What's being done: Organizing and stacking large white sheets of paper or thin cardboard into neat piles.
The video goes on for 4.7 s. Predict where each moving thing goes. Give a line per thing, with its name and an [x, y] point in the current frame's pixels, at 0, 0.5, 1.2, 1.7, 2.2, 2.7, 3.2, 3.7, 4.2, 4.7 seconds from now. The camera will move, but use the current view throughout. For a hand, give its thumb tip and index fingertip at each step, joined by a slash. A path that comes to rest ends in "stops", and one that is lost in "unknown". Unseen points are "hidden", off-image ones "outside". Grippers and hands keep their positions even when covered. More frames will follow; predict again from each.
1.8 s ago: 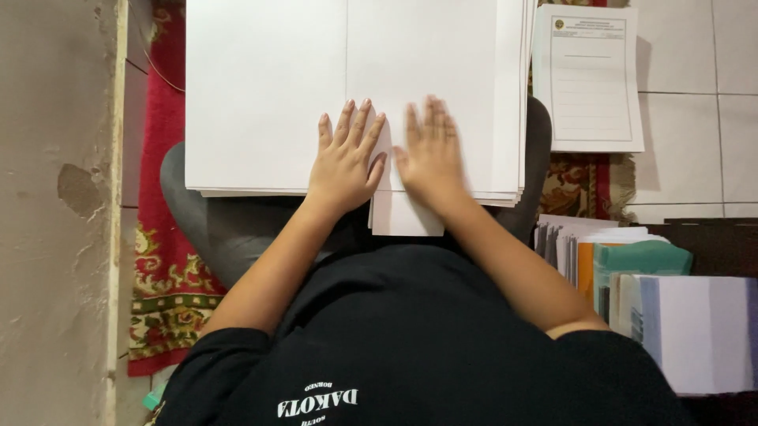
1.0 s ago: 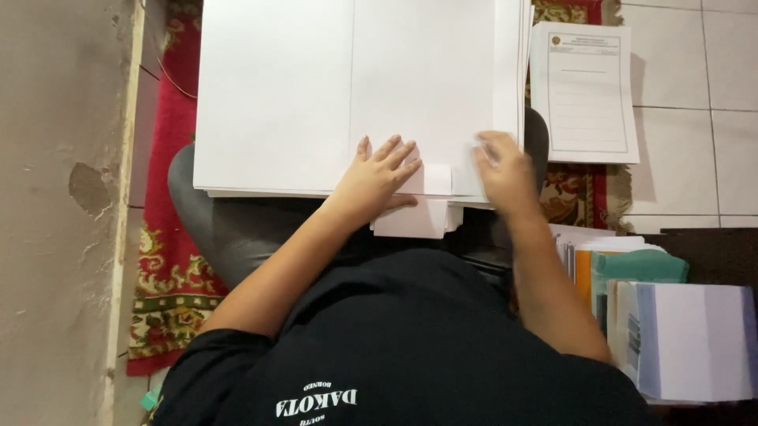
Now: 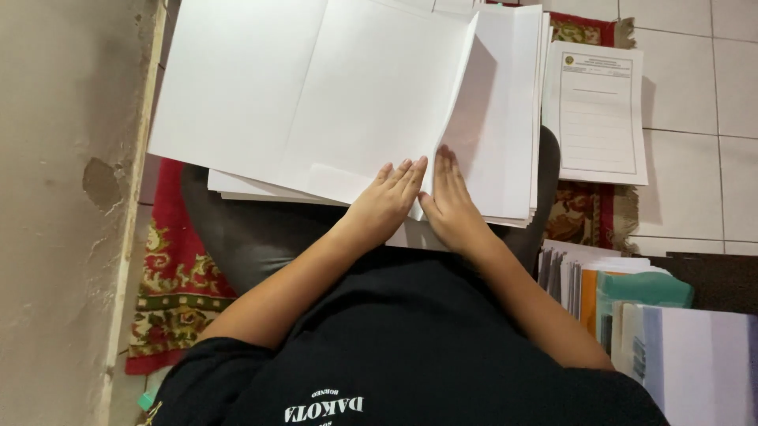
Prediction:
white paper folder with printed cover: [317, 89] [309, 94] [314, 96] [306, 89] [313, 88] [315, 87] [318, 86] [442, 148] [396, 133] [393, 133]
left hand: [400, 196]/[426, 161] [397, 205]/[422, 175] [389, 209]/[415, 189] [384, 213]/[413, 184] [389, 212]/[411, 186] [384, 207]/[419, 187] [390, 192]/[421, 172] [321, 179]/[341, 159] [299, 100]/[268, 61] [339, 106]/[329, 72]
right hand: [422, 194]/[437, 153] [433, 148]/[444, 110] [442, 78]/[463, 45] [417, 165]/[437, 125] [434, 91]/[454, 54] [441, 88]/[461, 56] [432, 114]/[452, 89] [611, 113]/[617, 83] [469, 132]/[508, 91] [340, 129]/[344, 89]

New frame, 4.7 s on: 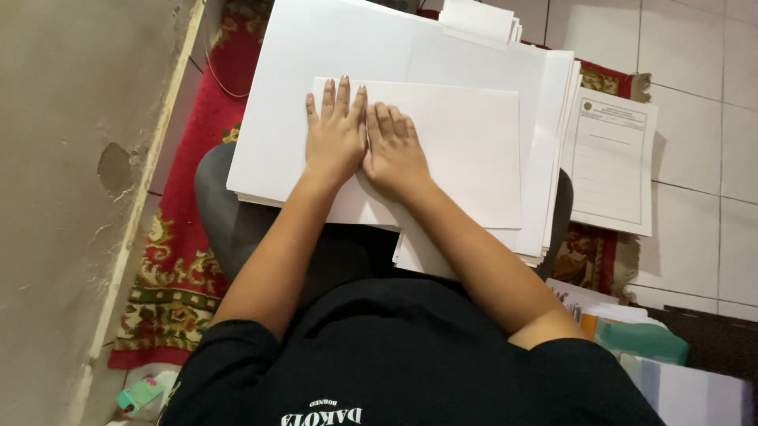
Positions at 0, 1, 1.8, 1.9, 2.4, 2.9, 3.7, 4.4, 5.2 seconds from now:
left hand: [367, 122]/[360, 88] [373, 121]/[356, 82] [387, 124]/[378, 90] [404, 134]/[409, 103] [354, 150]/[338, 118] [393, 133]/[364, 100] [347, 115]/[336, 84] [347, 122]/[336, 87] [436, 192]/[438, 158]
right hand: [366, 145]/[374, 106] [377, 114]/[396, 73] [441, 112]/[470, 80] [407, 113]/[425, 79] [486, 156]/[514, 125] [456, 125]/[492, 97] [498, 159]/[517, 128] [359, 104]/[385, 65] [490, 188]/[517, 160]

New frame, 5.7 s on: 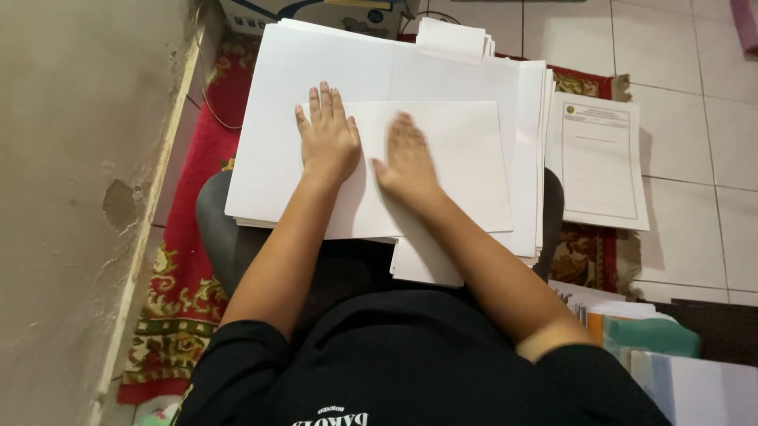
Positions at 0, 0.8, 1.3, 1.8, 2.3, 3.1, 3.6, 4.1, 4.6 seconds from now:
white paper folder with printed cover: [407, 168] [405, 177] [410, 177] [417, 171] [518, 139] [643, 174] [613, 170] [606, 174] [606, 174]
left hand: [349, 119]/[334, 93] [351, 126]/[337, 100] [388, 243]/[378, 193] [351, 233]/[363, 220] [444, 217]/[444, 209] [466, 214]/[471, 188] [459, 214]/[467, 187] stops
right hand: [371, 160]/[394, 122] [473, 228]/[495, 200] [487, 219]/[535, 184] [566, 211]/[550, 198] [493, 247]/[489, 232] [618, 238]/[620, 235] [600, 236]/[600, 232] [594, 239]/[598, 238] [593, 237]/[597, 236]

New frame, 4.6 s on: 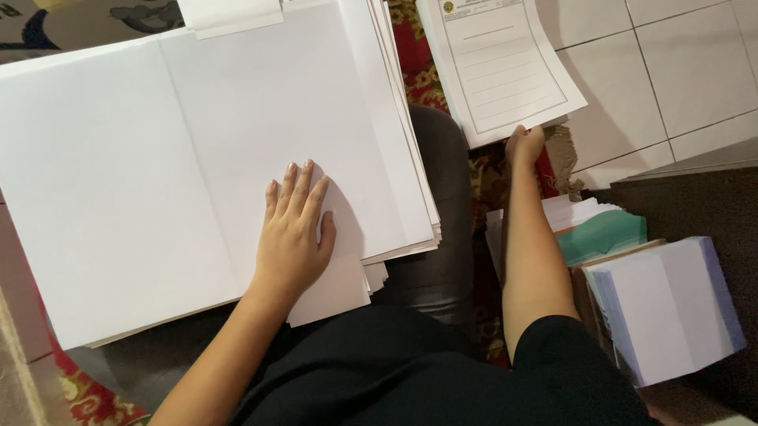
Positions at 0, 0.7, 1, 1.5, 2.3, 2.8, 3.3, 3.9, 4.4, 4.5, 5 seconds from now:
white paper folder sheet: [204, 168] [204, 168] [230, 148] [242, 153] [244, 132] [244, 132] [243, 130] [238, 133] [234, 133] [232, 134] [236, 139]
left hand: [327, 214]/[325, 178] [309, 228]/[326, 207] [316, 328]/[300, 263] [280, 315]/[276, 316] [251, 273]/[232, 229] [259, 273]/[236, 227] [254, 270]/[238, 228] [243, 271]/[238, 226] [238, 272]/[231, 227] stops
right hand: [521, 130]/[525, 125] [536, 126]/[536, 133] [514, 148]/[514, 140] [332, 312]/[325, 297] [292, 266]/[286, 218] [298, 254]/[295, 202] [299, 258]/[297, 205] [292, 262]/[292, 207] [302, 251]/[301, 197] [293, 249]/[287, 199] [301, 252]/[293, 201]

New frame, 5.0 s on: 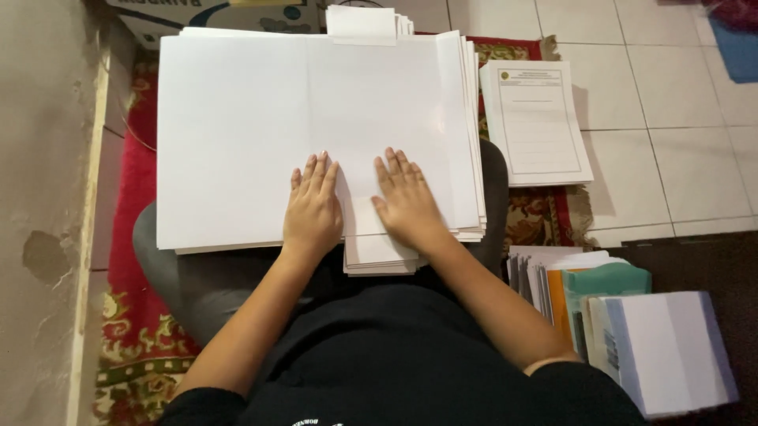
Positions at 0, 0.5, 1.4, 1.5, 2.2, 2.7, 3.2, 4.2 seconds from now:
white paper folder sheet: [313, 138] [313, 136] [311, 135] [312, 134] [312, 141] [311, 141] [307, 138] [265, 131]
left hand: [330, 199]/[335, 163] [331, 199]/[332, 162] [333, 200]/[330, 162] [328, 198]/[329, 162] [347, 210]/[358, 173] [386, 242]/[382, 199] [363, 220]/[383, 199] [366, 235]/[394, 203]
right hand: [373, 200]/[378, 159] [365, 204]/[370, 162] [341, 199]/[342, 159] [364, 194]/[371, 154] [398, 194]/[406, 160] [460, 192]/[461, 170] [480, 178]/[494, 160] [394, 196]/[403, 158]

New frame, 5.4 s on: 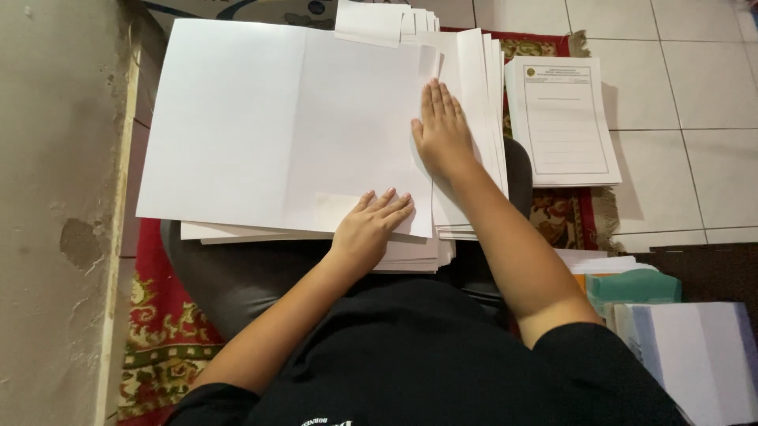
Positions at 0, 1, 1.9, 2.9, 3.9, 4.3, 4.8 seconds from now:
white paper folder sheet: [291, 128] [289, 130] [289, 131] [281, 130] [360, 158] stops
left hand: [383, 225]/[408, 203] [380, 228]/[410, 200] [384, 226]/[410, 202] [373, 226]/[407, 203] [263, 143]/[253, 120] [278, 146]/[266, 127] [317, 145]/[290, 118]
right hand: [415, 121]/[428, 86] [412, 162]/[424, 123] [406, 169]/[417, 129] [412, 192]/[421, 157] [435, 153]/[450, 132] [308, 183]/[315, 144] [426, 146]/[440, 112]

